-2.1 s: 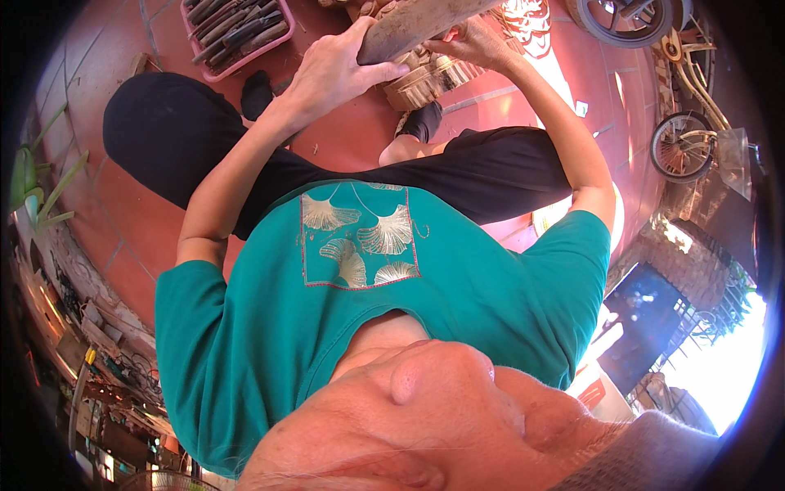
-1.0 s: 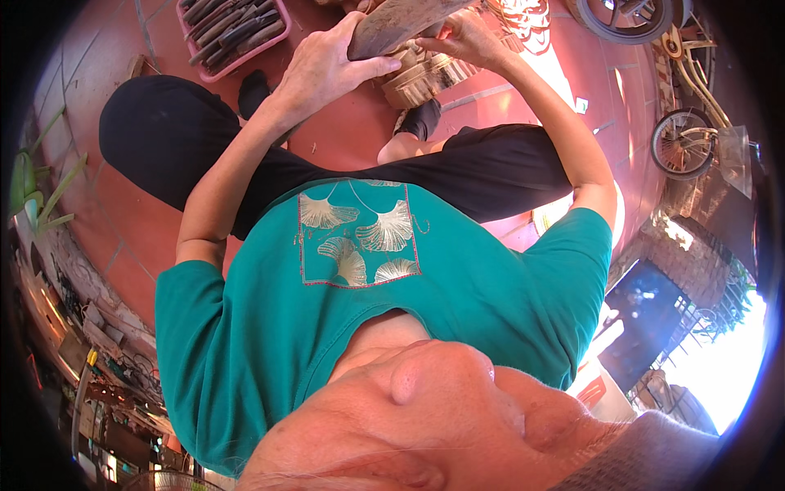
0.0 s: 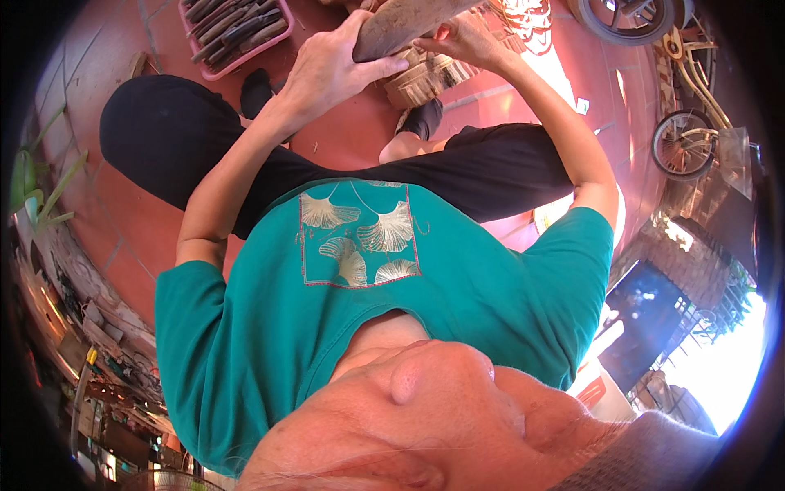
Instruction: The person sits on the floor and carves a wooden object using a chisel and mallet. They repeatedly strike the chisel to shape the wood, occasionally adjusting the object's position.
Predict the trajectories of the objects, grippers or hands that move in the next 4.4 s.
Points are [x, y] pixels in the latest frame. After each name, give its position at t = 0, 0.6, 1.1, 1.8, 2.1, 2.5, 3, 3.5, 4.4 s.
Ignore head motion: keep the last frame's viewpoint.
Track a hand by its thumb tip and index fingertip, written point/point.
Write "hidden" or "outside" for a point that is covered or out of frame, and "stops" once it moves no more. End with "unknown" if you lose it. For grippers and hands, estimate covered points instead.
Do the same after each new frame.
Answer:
long flat wooden mallet: [361, 48] [350, 40] [351, 44] [348, 53] [353, 57] [336, 46] [337, 51] [343, 53] [364, 51]
chisel with brown wooden handle: [423, 34] [414, 33] [413, 36] [409, 36] [409, 43] [396, 29] [392, 36] [395, 36] [446, 18]
left hand: [399, 63]/[374, 27] [388, 55]/[362, 21] [388, 62]/[364, 28] [383, 69]/[354, 46] [382, 66]/[357, 46] [370, 52]/[349, 34] [375, 58]/[351, 35] [379, 64]/[352, 41] [395, 66]/[375, 37]
right hand: [416, 44]/[422, 30] [405, 51]/[424, 38] [399, 52]/[427, 41] [400, 52]/[423, 41] [396, 55]/[416, 43] [391, 48]/[409, 32] [392, 54]/[409, 41] [394, 55]/[411, 38] [441, 31]/[451, 19]

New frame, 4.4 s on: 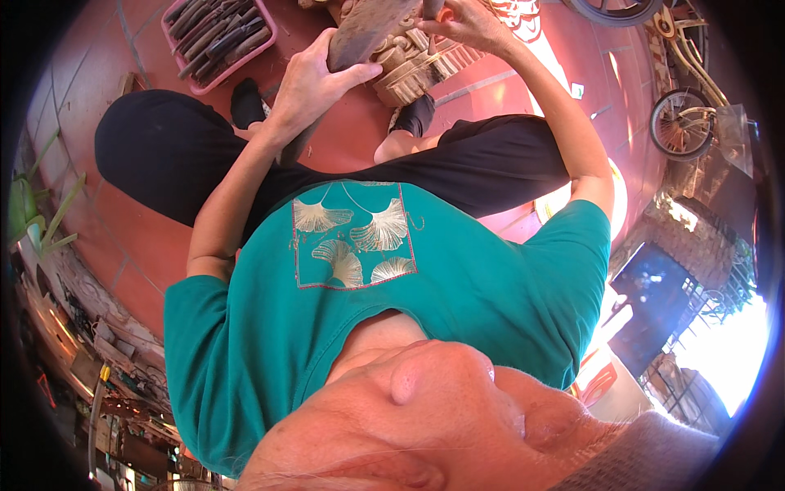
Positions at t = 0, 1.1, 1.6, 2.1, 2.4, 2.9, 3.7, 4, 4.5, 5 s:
long flat wooden mallet: [346, 54] [360, 54] [380, 11] [405, 10] [417, 4] [187, 20] [148, 47] [135, 50] [128, 56] [123, 50]
chisel with brown wooden handle: [429, 12] [458, 15] [461, 13] [460, 21] [470, 13] outside [244, 29] [235, 54] stops
left hand: [378, 67]/[357, 38] [391, 68]/[370, 41] [426, 41]/[406, 1] [439, 38]/[427, 6] [456, 30]/[418, 7] outside unknown
right hand: [425, 27]/[435, 13] [446, 19]/[456, 14] [443, 23]/[448, 17] [449, 25]/[450, 21] [454, 23]/[452, 12] outside [273, 27]/[258, 21] [250, 59]/[240, 56] [251, 86]/[237, 69] [232, 56]/[223, 45]

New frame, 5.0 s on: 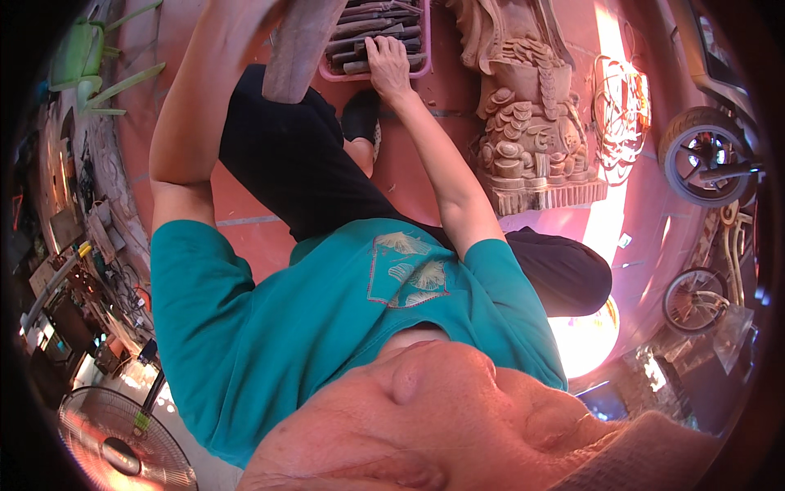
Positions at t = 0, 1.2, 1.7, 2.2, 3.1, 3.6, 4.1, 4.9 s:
long flat wooden mallet: [309, 20] [314, 21] [320, 16] outside [504, 122] [534, 143] [526, 142] [532, 146]
chisel with dark handle: hidden [337, 77] [344, 83] [452, 107] [583, 165] [585, 163] [581, 160] [576, 145]
left hand: outside outside outside outside [565, 132]/[554, 102] [554, 168]/[540, 147] [541, 173]/[528, 144] [548, 177]/[539, 137]
right hand: [370, 57]/[368, 41] [338, 90]/[324, 73] [344, 105]/[331, 83] [536, 67]/[546, 54] [599, 147]/[607, 133] [590, 154]/[601, 145] [584, 152]/[592, 141] [568, 145]/[576, 123]

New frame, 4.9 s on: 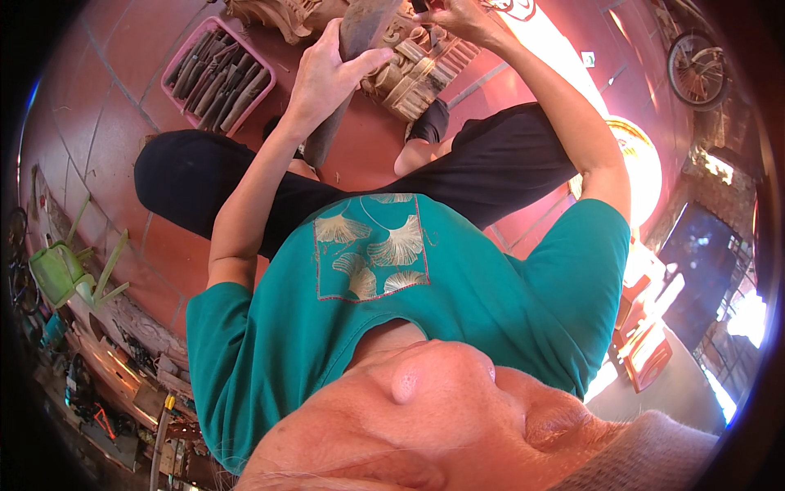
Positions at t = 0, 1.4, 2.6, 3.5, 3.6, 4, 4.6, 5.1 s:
long flat wooden mallet: [355, 47] [361, 51] [364, 56] [353, 48] [353, 48] [380, 52] [380, 50] [299, 20]
chisel with dark handle: [423, 10] [422, 17] [429, 17] [436, 13] [437, 12] [441, 26] [447, 24] [433, 15]
left hand: [388, 53]/[361, 35] [395, 65]/[366, 42] [390, 67]/[364, 43] [385, 63]/[360, 47] [385, 63]/[360, 47] [406, 71]/[374, 27] [403, 66]/[374, 36] outside
right hand: [416, 17]/outside [417, 29]/[410, 13] [416, 28]/[410, 11] [423, 19]/[435, 8] [425, 20]/[435, 8] [423, 30]/[428, 21] [425, 30]/[425, 16] [409, 25]/[423, 9]

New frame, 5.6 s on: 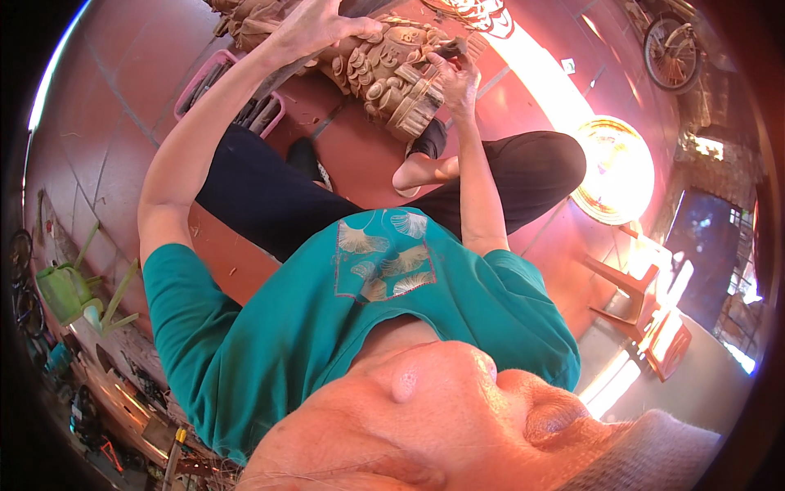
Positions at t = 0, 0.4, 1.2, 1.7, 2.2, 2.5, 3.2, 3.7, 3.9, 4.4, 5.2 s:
long flat wooden mallet: [346, 12] [366, 17] [371, 40] [360, 43] [372, 47] [380, 62] [373, 45] [367, 42] [371, 53] [369, 57] [367, 40]
chisel with dark handle: [446, 52] [432, 49] [452, 57] [444, 61] [443, 62] [441, 75] [434, 56] [432, 55] [433, 62] [436, 66] [427, 50]
left hand: [380, 24]/outside [392, 40]/outside [391, 61]/[382, 20] [381, 66]/[367, 19] [397, 70]/[388, 17] [397, 85]/[389, 37] [393, 68]/[384, 23] [390, 62]/[372, 21] [389, 71]/[380, 25] [382, 74]/[375, 29] [387, 61]/[373, 19]
right hand: [430, 54]/[438, 44] [415, 53]/[426, 45] [433, 52]/[441, 45] [427, 58]/[436, 45] [427, 62]/[435, 50] [430, 65]/[438, 55] [419, 58]/[426, 50] [419, 57]/[426, 48] [415, 59]/[424, 49] [421, 57]/[429, 51] [411, 52]/[421, 45]

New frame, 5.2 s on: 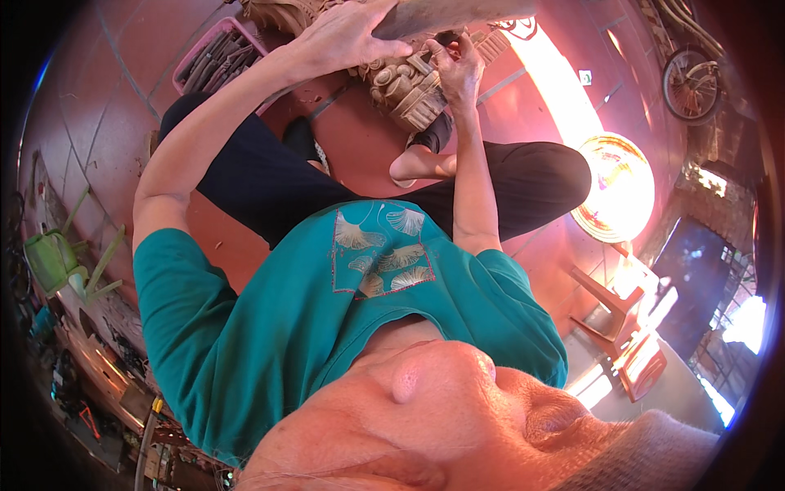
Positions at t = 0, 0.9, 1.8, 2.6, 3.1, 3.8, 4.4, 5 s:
long flat wooden mallet: [383, 25] [378, 25] [380, 30] [370, 24] [370, 25] [365, 22] [364, 19] [355, 10]
chisel with dark handle: [444, 42] [443, 41] [441, 41] [430, 33] [438, 30] [435, 28] [427, 28] [419, 23]
left hand: [402, 50]/[392, 3] [389, 48]/[378, 1] [388, 49]/[378, 14] [381, 42]/[370, 6] [391, 41]/[376, 10] [387, 41]/[371, 16] [388, 35]/outside [389, 26]/outside
right hand: [427, 42]/[439, 36] [427, 42]/[440, 38] [426, 40]/[438, 36] [406, 34]/[419, 20] [425, 32]/[438, 27] [419, 36]/[434, 27] [413, 34]/[428, 24] [408, 33]/[420, 20]

